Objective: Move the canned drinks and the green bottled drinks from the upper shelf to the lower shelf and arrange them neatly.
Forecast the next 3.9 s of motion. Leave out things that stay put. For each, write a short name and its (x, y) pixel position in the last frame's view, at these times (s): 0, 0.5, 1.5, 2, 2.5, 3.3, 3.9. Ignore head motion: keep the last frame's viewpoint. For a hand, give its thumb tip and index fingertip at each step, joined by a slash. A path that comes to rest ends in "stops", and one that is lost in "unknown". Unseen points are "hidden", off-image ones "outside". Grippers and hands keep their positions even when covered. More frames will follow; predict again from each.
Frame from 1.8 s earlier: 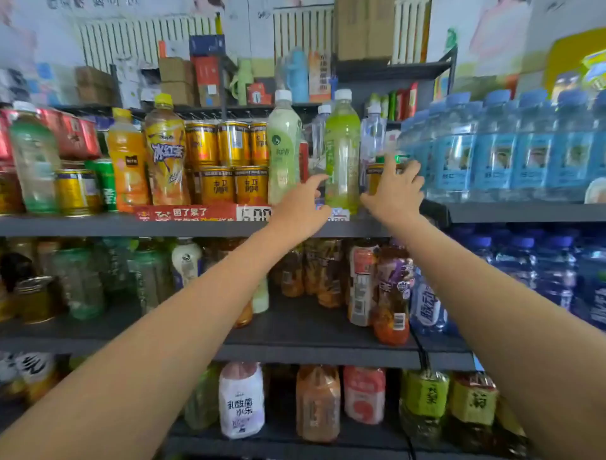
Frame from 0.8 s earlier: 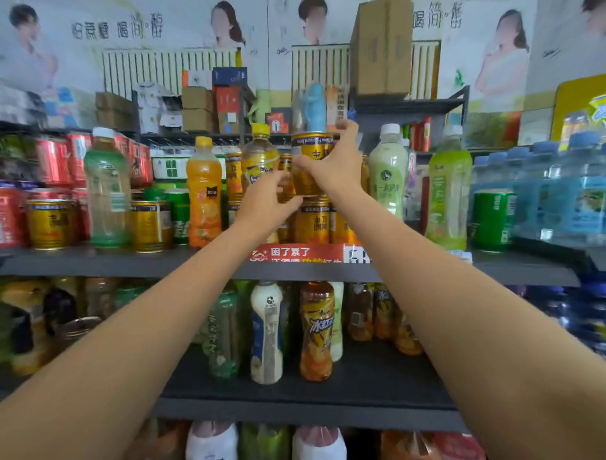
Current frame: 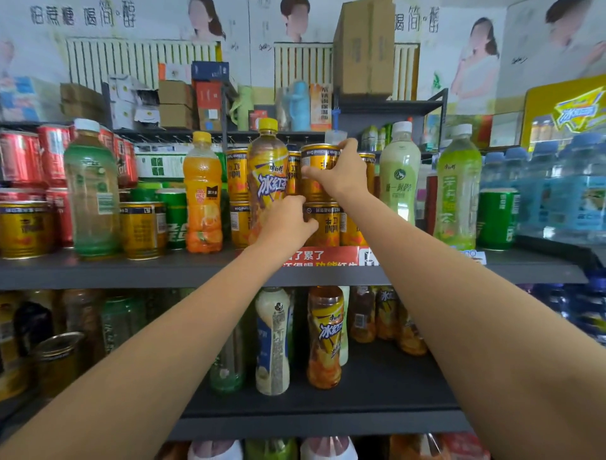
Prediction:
bright green tea bottle: (457, 190) (457, 190) (476, 96) (305, 128) (340, 177) (349, 191) (295, 321)
pale green milk tea bottle: (400, 175) (400, 175) (400, 175) (400, 175) (404, 177) (416, 137) (405, 293)
left hand: (313, 217)/(304, 201) (354, 186)/(356, 163) (405, 169)/(376, 151) (330, 199)/(271, 136) (383, 211)/(306, 158) (392, 226)/(315, 180) (344, 364)/(267, 309)
right hand: (304, 165)/(337, 145) (408, 131)/(434, 100) (434, 127)/(485, 104) (260, 151)/(305, 134) (409, 177)/(433, 169) (402, 174)/(433, 161) (366, 349)/(399, 326)

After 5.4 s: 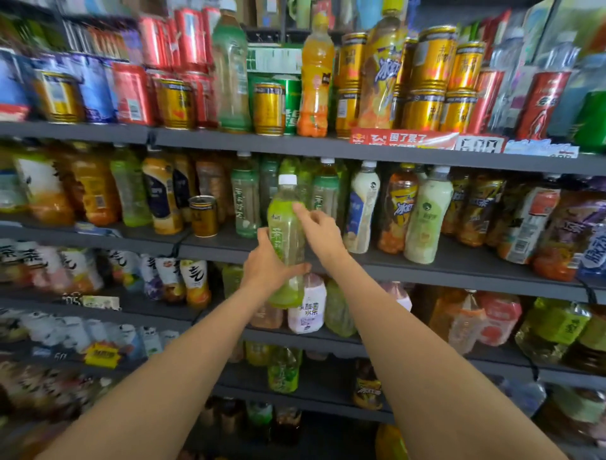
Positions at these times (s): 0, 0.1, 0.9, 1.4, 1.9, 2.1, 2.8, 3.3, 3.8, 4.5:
bright green tea bottle: (286, 243) (267, 245) (276, 205) (279, 202) stops
dark green jasmine tea bottle: (326, 193) (326, 193) (323, 193) (329, 203) (315, 207) (300, 211) (198, 202) (205, 201) stops
left hand: (311, 264)/(272, 233) (289, 265)/(251, 232) (285, 221)/(264, 205) (286, 213)/(264, 198) (269, 214)/(261, 202) (257, 205)/(254, 200) (205, 213)/(190, 194) (210, 210)/(198, 191) stops
right hand: (294, 205)/(299, 216) (259, 223)/(277, 220) (298, 197)/(317, 192) (309, 217)/(335, 215) (295, 226)/(320, 224) (277, 233)/(300, 231) (200, 222)/(225, 201) (229, 229)/(232, 203) (224, 226)/(228, 201) (233, 232)/(234, 209)

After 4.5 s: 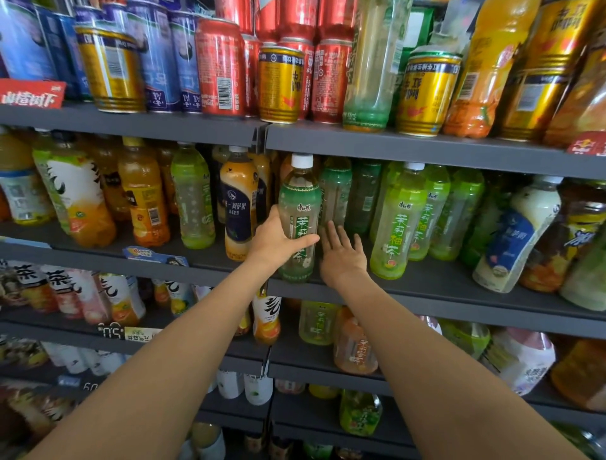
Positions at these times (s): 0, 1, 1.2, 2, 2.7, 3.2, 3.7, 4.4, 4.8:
bright green tea bottle: (400, 221) (400, 221) (400, 221) (400, 221) (401, 211) (395, 209) (399, 207) (395, 212) (395, 212)
dark green jasmine tea bottle: (299, 218) (334, 208) (334, 207) (334, 204) (333, 210) stops
white milk tea bottle with blue label: (518, 234) (518, 234) (518, 234) (518, 234) (518, 234) (518, 234) (518, 234) (517, 234) (461, 232)
left hand: (318, 232)/(289, 206) (326, 239)/(317, 204) (314, 257)/(332, 230) (331, 272)/(336, 236) (382, 268)/(398, 231) (375, 276)/(386, 234) (426, 264)/(428, 228) (487, 256)/(468, 218) (462, 248)/(443, 221)
right hand: (328, 258)/(325, 226) (334, 243)/(345, 236) (336, 242)/(347, 233) (343, 257)/(342, 234) (408, 245)/(415, 233) (397, 272)/(393, 237) (444, 262)/(440, 237) (505, 250)/(532, 242) (464, 253)/(469, 240)

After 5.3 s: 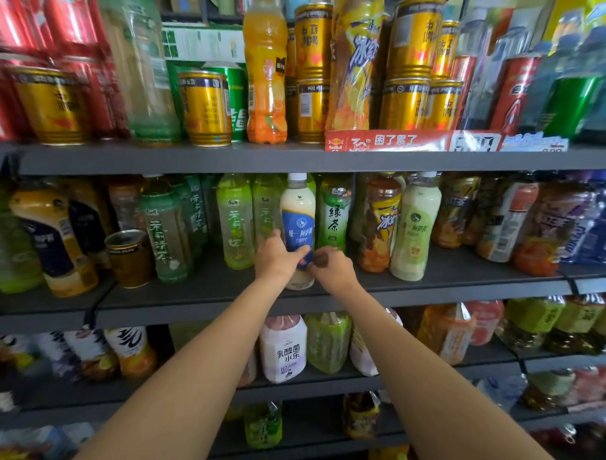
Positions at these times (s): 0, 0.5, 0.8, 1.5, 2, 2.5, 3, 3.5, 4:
pale green milk tea bottle: (415, 227) (418, 220) (411, 225) (425, 225) (455, 226) (498, 228) (498, 226) (507, 225) (447, 227)
iced tea bottle with yellow label: (380, 223) (380, 223) (380, 223) (377, 215) (409, 222) (449, 216) (457, 216) (461, 212) (462, 215)
left hand: (308, 246)/(287, 237) (359, 257)/(350, 237) (399, 252)/(382, 235) (391, 239)/(359, 231) (419, 245)/(394, 234) (455, 239)/(433, 228) (442, 287)/(453, 249) (453, 268)/(461, 237) (429, 263)/(424, 235)
right hand: (309, 263)/(313, 256) (389, 241)/(422, 240) (403, 242)/(427, 240) (426, 246)/(434, 233) (444, 252)/(463, 246) (485, 256)/(506, 248) (487, 253)/(509, 244) (494, 255)/(515, 249) (437, 259)/(451, 251)

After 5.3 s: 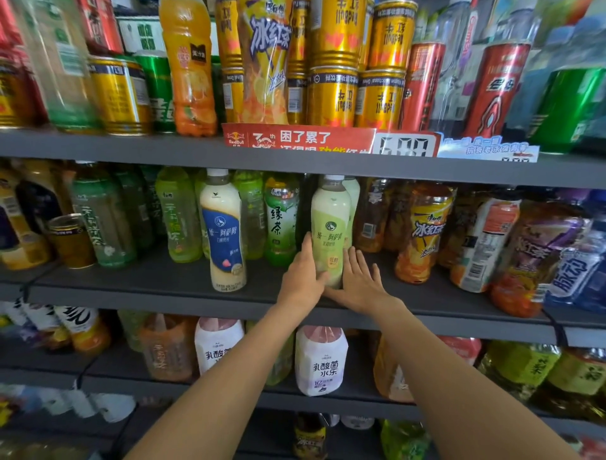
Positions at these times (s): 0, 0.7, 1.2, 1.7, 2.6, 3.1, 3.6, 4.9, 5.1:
pale green milk tea bottle: (330, 230) (323, 227) stops
iced tea bottle with yellow label: (423, 231) (423, 231) (423, 231) (423, 231) (425, 228) (441, 228) (451, 226) (447, 230) (447, 230)
iced tea bottle with purple label: (540, 254) (540, 254) (540, 254) (540, 254) (540, 254) (540, 254) (534, 245) (406, 231) (400, 229)
left hand: (328, 271)/(308, 229) (319, 267)/(302, 224) (318, 262)/(299, 222) (330, 290)/(333, 256) (441, 269)/(407, 239) (458, 275)/(426, 244) (475, 277)/(468, 250) (423, 275)/(388, 251) (409, 275)/(380, 253)
right hand: (316, 284)/(345, 245) (311, 277)/(342, 241) (306, 276)/(336, 238) (359, 285)/(364, 247) (422, 295)/(420, 266) (445, 306)/(435, 279) (509, 270)/(546, 264) (401, 295)/(419, 273) (399, 288)/(412, 272)

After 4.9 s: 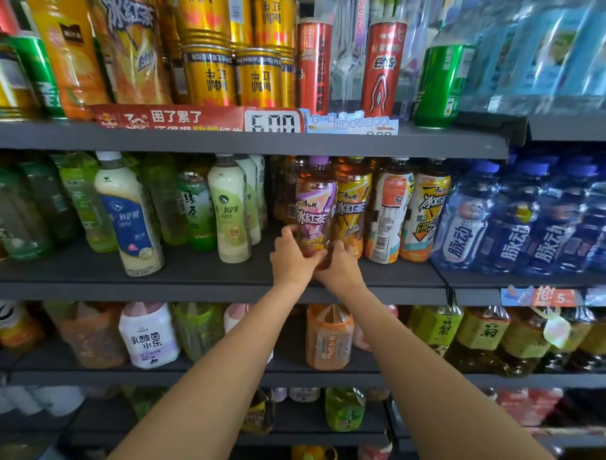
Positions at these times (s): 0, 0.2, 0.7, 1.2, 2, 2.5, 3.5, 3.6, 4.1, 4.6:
iced tea bottle with purple label: (315, 209) (311, 207) (320, 208) (296, 200) stops
left hand: (326, 248)/(297, 229) (315, 249)/(291, 230) (321, 247)/(301, 230) (294, 240)/(277, 219) (289, 252)/(294, 226) (340, 260)/(344, 233) (376, 251)/(370, 222) (378, 246)/(371, 222) (380, 244)/(370, 222) (327, 261)/(318, 228)
right hand: (307, 269)/(328, 248) (305, 262)/(322, 247) (317, 257)/(337, 239) (295, 262)/(293, 235) (319, 254)/(321, 236) (389, 249)/(396, 239) (379, 231)/(407, 229) (380, 232)/(402, 231) (390, 241)/(412, 226) (361, 258)/(368, 245)

